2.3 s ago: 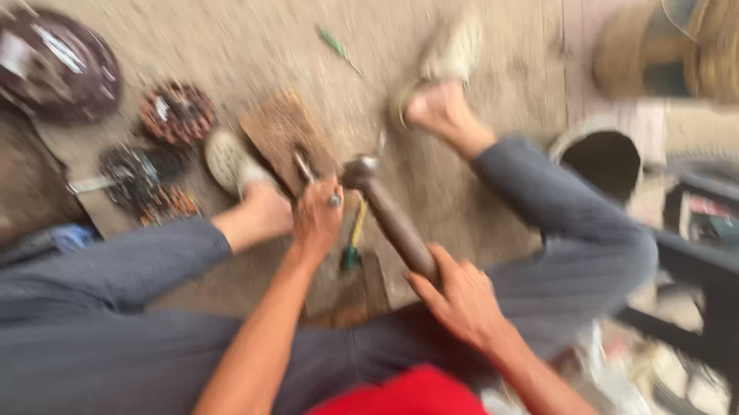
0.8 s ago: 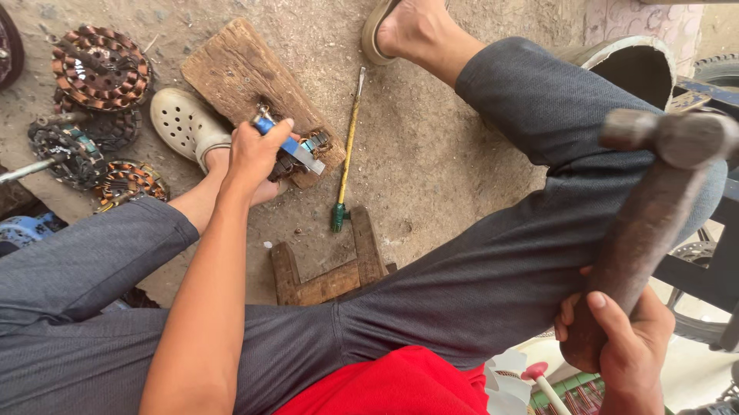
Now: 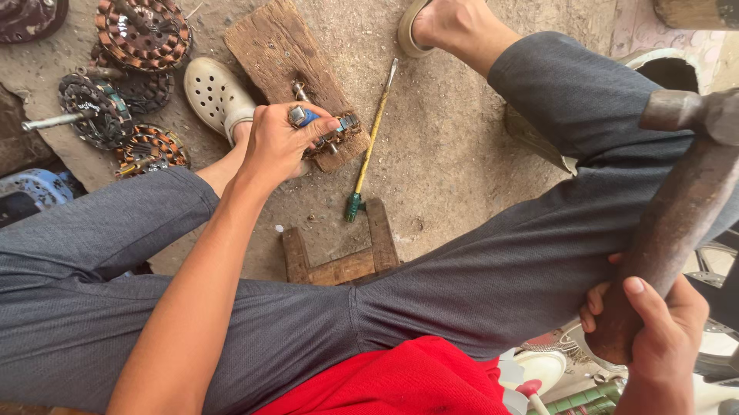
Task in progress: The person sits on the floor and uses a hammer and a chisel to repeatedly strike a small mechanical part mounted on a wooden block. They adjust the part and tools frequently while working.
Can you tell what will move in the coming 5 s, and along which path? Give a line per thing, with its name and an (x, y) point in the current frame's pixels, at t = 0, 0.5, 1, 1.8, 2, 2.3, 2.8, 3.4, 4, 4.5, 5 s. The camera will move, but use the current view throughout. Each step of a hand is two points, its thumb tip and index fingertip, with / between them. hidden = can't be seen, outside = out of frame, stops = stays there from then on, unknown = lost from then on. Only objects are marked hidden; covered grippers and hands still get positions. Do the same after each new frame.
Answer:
wooden-handled ball-peen hammer: (672, 219) (672, 213) (673, 211) (447, 172) (379, 180) (388, 182) (449, 145) (458, 152) (603, 237) (594, 219) (593, 214)
blue-handled chisel: (309, 119) (327, 121) (333, 122) (332, 140) (333, 136) (336, 130) (339, 121) (349, 125) (328, 109) (288, 61) (316, 121)
left hand: (339, 122)/(332, 120) (334, 134)/(334, 121) (339, 136)/(326, 135) (329, 141)/(325, 134) (327, 142)/(328, 141) (327, 144)/(326, 138) (331, 149)/(329, 148) (337, 156)/(336, 154) (329, 120)/(323, 119) (299, 75)/(298, 79) (327, 134)/(322, 126)
right hand: (635, 280)/(620, 269) (636, 279)/(620, 268) (635, 276)/(619, 266) (472, 248)/(490, 198) (422, 240)/(435, 200) (434, 244)/(450, 207) (438, 232)/(454, 204) (432, 243)/(448, 224) (567, 280)/(564, 277) (562, 278)/(554, 261) (570, 271)/(556, 258)

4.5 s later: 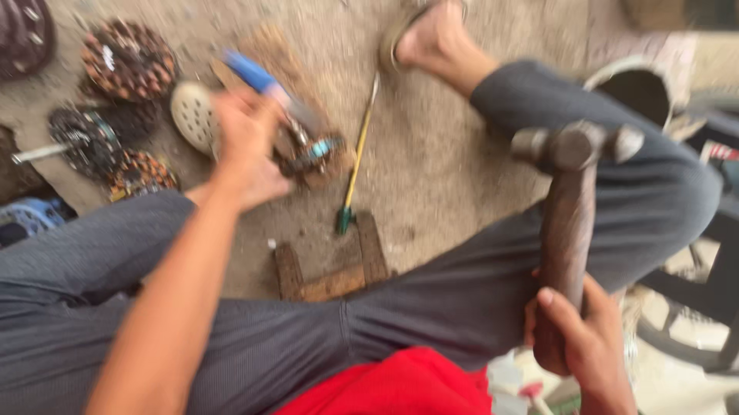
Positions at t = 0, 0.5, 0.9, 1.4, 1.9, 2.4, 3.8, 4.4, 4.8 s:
wooden-handled ball-peen hammer: (567, 233) (568, 232) (560, 224) (557, 220) (556, 222) (424, 116) (380, 110) stops
blue-handled chisel: (273, 90) (302, 145) (304, 146) (303, 136) (303, 130) (260, 169) (371, 153) (365, 180) (357, 169)
left hand: (284, 103)/(283, 106) (313, 158)/(307, 149) (316, 154)/(313, 147) (313, 148)/(311, 138) (313, 147)/(308, 142) (262, 185)/(252, 184) (312, 171)/(308, 145) (315, 170)/(309, 143) (310, 166)/(312, 142)
right hand: (542, 290)/(533, 273) (549, 282)/(536, 269) (542, 279)/(532, 265) (538, 276)/(530, 261) (539, 273)/(529, 261) (422, 157)/(438, 143) (393, 165)/(385, 168) (376, 181)/(381, 185) (361, 181)/(360, 184)

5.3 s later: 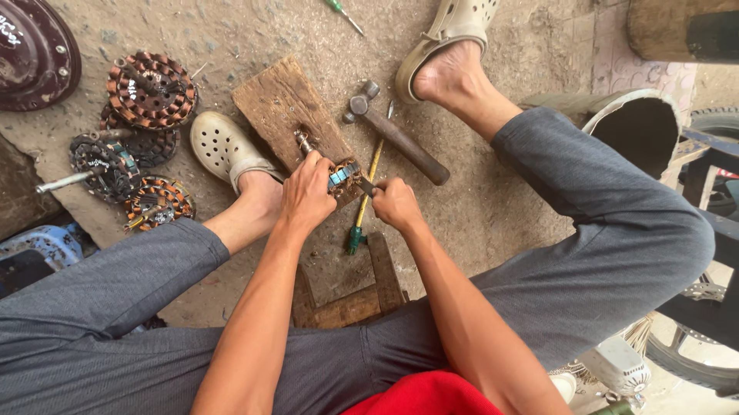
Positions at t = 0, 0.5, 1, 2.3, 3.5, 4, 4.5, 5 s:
wooden-handled ball-peen hammer: (396, 136) (396, 136) (396, 136) (396, 136) (396, 136) (396, 136) (396, 136) (400, 116)
blue-handled chisel: (369, 188) (376, 186) (416, 157) (362, 210) hidden hidden hidden (339, 200)
small motor stator with blue segments and shaft: (339, 176) (335, 178) (345, 171) (340, 175) (336, 181) (334, 183) (324, 179) (360, 159)
left hand: (324, 189)/(328, 169) (320, 189)/(326, 168) (325, 181)/(335, 158) (323, 193)/(321, 173) (326, 196)/(327, 176) (328, 190)/(326, 172) (341, 187)/(350, 160) (343, 191)/(353, 160)
right hand: (375, 189)/(375, 194) (386, 185)/(385, 189) (425, 165)/(422, 172) (384, 228)/(369, 208) (359, 211)/(340, 203) (351, 215)/(346, 213) (335, 216)/(336, 206) (397, 140)/(418, 108)

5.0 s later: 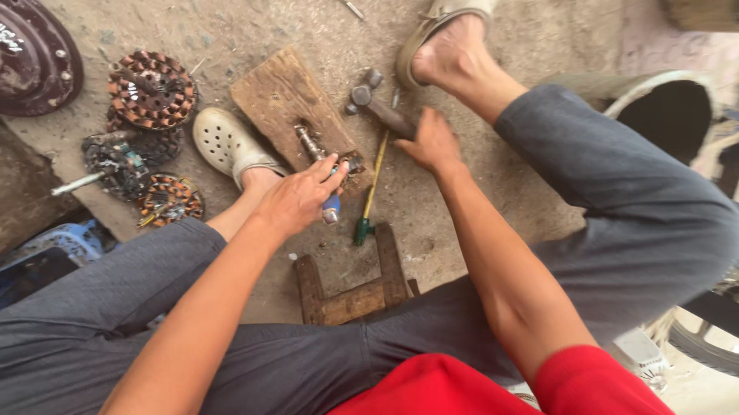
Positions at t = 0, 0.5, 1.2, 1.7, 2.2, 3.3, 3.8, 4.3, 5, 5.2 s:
wooden-handled ball-peen hammer: (395, 118) (402, 116) (392, 257) (391, 254) (400, 248) (408, 258) (397, 253) (425, 273) (387, 260) (437, 260)
blue-handled chisel: (331, 206) (335, 203) hidden hidden hidden (354, 184) (352, 183) stops
small motor stator with blue segments and shaft: (342, 169) (324, 188) (248, 260) stops
left hand: (336, 197)/(345, 166) (327, 198)/(347, 164) (330, 197)/(343, 171) (333, 197)/(351, 163) (333, 192)/(350, 163) (344, 195)/(346, 172) (348, 188)/(356, 157) (344, 206)/(354, 180) (338, 197)/(352, 170) (345, 201)/(353, 177)
right hand: (393, 143)/(414, 109) (411, 149)/(430, 159) (434, 300)/(458, 291) (420, 302)/(446, 297) (431, 316)/(452, 304) (427, 325)/(437, 288) (429, 302)/(448, 296) (423, 329)/(442, 314) (416, 309)/(443, 302) (424, 328)/(441, 319)

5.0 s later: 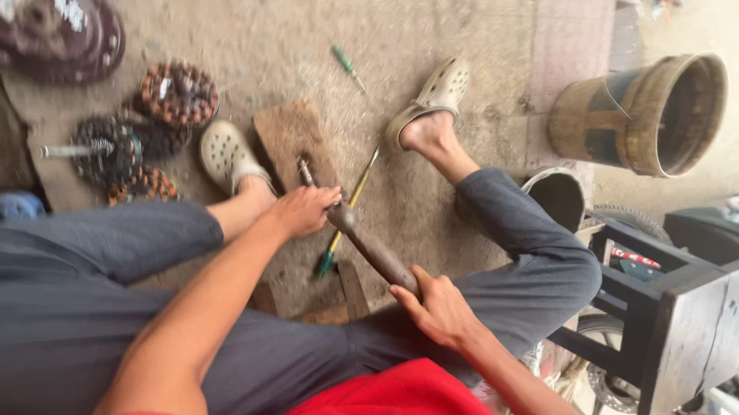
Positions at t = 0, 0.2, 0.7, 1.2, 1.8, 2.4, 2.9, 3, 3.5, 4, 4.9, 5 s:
wooden-handled ball-peen hammer: (375, 251) (424, 246) (419, 234) (373, 249) (385, 231) (434, 224) (402, 226) (417, 216) (422, 206) (415, 199) (403, 194) (403, 192)
blue-handled chisel: (334, 197) (334, 196) (333, 208) (330, 209) (326, 210) (333, 210) (332, 207) (330, 208) (319, 192) (311, 198) (318, 191) (324, 190)
left hand: (324, 208)/(340, 187) (328, 214)/(338, 195) (325, 215)/(338, 198) (334, 213)/(343, 202) (330, 210)/(336, 197) (305, 225)/(343, 197) (336, 222)/(343, 199) (338, 218)/(333, 210) (328, 190)/(325, 181) (316, 200)/(312, 192) (324, 194)/(323, 183) (327, 193)/(326, 182)
right hand: (400, 290)/(419, 291) (414, 295)/(422, 297) (416, 288)/(422, 296) (396, 286)/(414, 291) (401, 283)/(413, 285) (447, 273)/(447, 289) (411, 266)/(417, 280) (421, 252)/(424, 270) (423, 227)/(424, 250) (416, 220)/(419, 242) (407, 218)/(415, 241) (408, 217)/(416, 240)

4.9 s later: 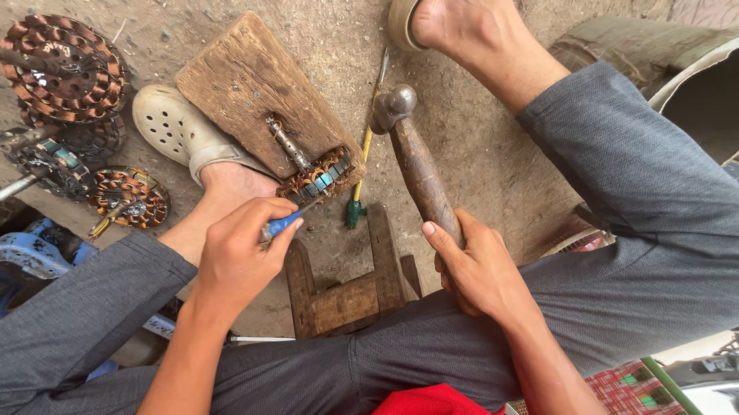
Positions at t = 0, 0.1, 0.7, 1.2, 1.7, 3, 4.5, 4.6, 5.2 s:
wooden-handled ball-peen hammer: (421, 179) (421, 178) (424, 182) (406, 218) (421, 247) (420, 253) (435, 196) (437, 198) (423, 198)
blue-handled chisel: (285, 221) (293, 218) (335, 193) (335, 191) (333, 201) hidden (293, 229) (293, 218) (308, 210)
left hand: (296, 220)/(288, 209) (300, 217)/(292, 207) (330, 204)/(333, 188) (330, 198)/(334, 174) (321, 221)/(329, 197) (326, 211)/(338, 184) (306, 221)/(287, 224) (309, 212)/(289, 213) (317, 203)/(297, 206)
right hand: (425, 225)/(442, 248) (426, 226)/(443, 247) (428, 233)/(438, 244) (452, 262)/(470, 275) (451, 294)/(456, 266) (445, 308)/(459, 276) (443, 231)/(475, 248) (442, 230)/(474, 246) (436, 231)/(475, 236)

